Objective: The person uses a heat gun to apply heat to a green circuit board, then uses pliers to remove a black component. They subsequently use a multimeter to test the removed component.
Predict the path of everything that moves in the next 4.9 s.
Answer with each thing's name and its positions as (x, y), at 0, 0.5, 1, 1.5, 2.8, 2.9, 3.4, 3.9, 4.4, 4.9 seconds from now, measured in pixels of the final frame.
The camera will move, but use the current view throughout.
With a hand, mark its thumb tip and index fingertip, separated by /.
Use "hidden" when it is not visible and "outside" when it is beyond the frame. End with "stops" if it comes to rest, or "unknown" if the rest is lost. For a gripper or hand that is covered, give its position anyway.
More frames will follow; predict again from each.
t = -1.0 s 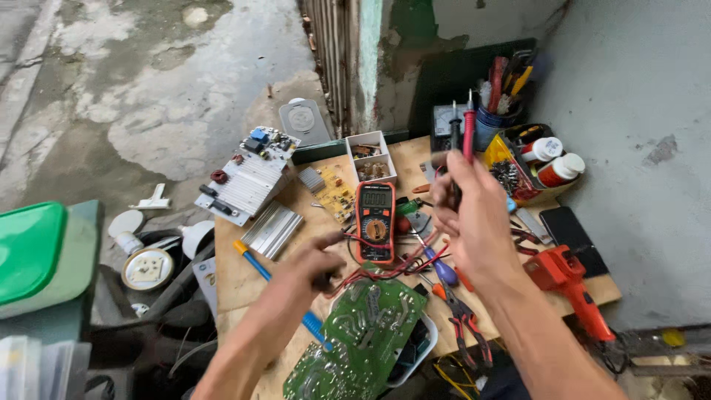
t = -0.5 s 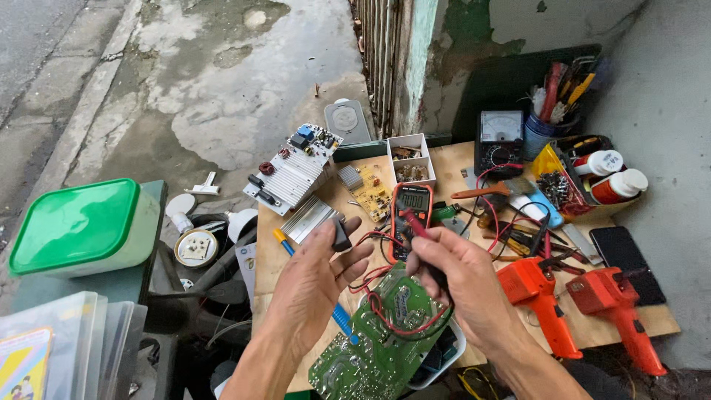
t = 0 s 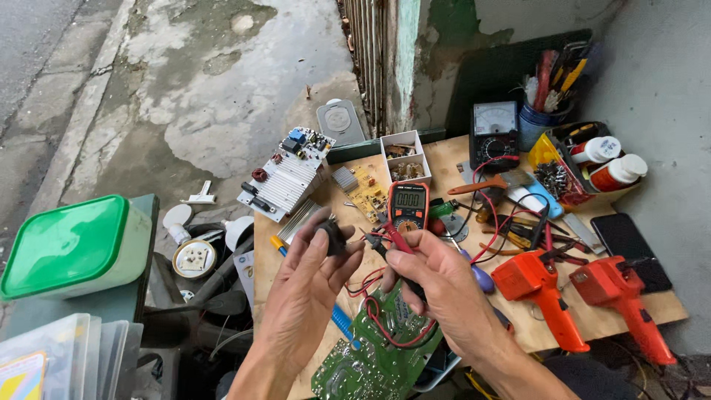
small black box-shaped component: (332, 237) (320, 233) (320, 229) (313, 239) (325, 248) (325, 248) (321, 253) stops
red and black multimeter probes: (398, 251) (377, 248) (367, 246) (360, 257) (362, 283) (362, 283) (357, 287) stops
left hand: (321, 243)/(327, 219) (318, 248)/(314, 223) (322, 248)/(315, 218) (339, 250)/(320, 235) (347, 262)/(335, 236) (346, 263)/(334, 237) (340, 268)/(328, 241) stops
right hand: (392, 258)/(387, 258) (370, 257)/(367, 257) (365, 258)/(360, 259) (354, 269)/(350, 268) (352, 264)/(337, 252) (351, 265)/(335, 252) (346, 267)/(332, 255) stops

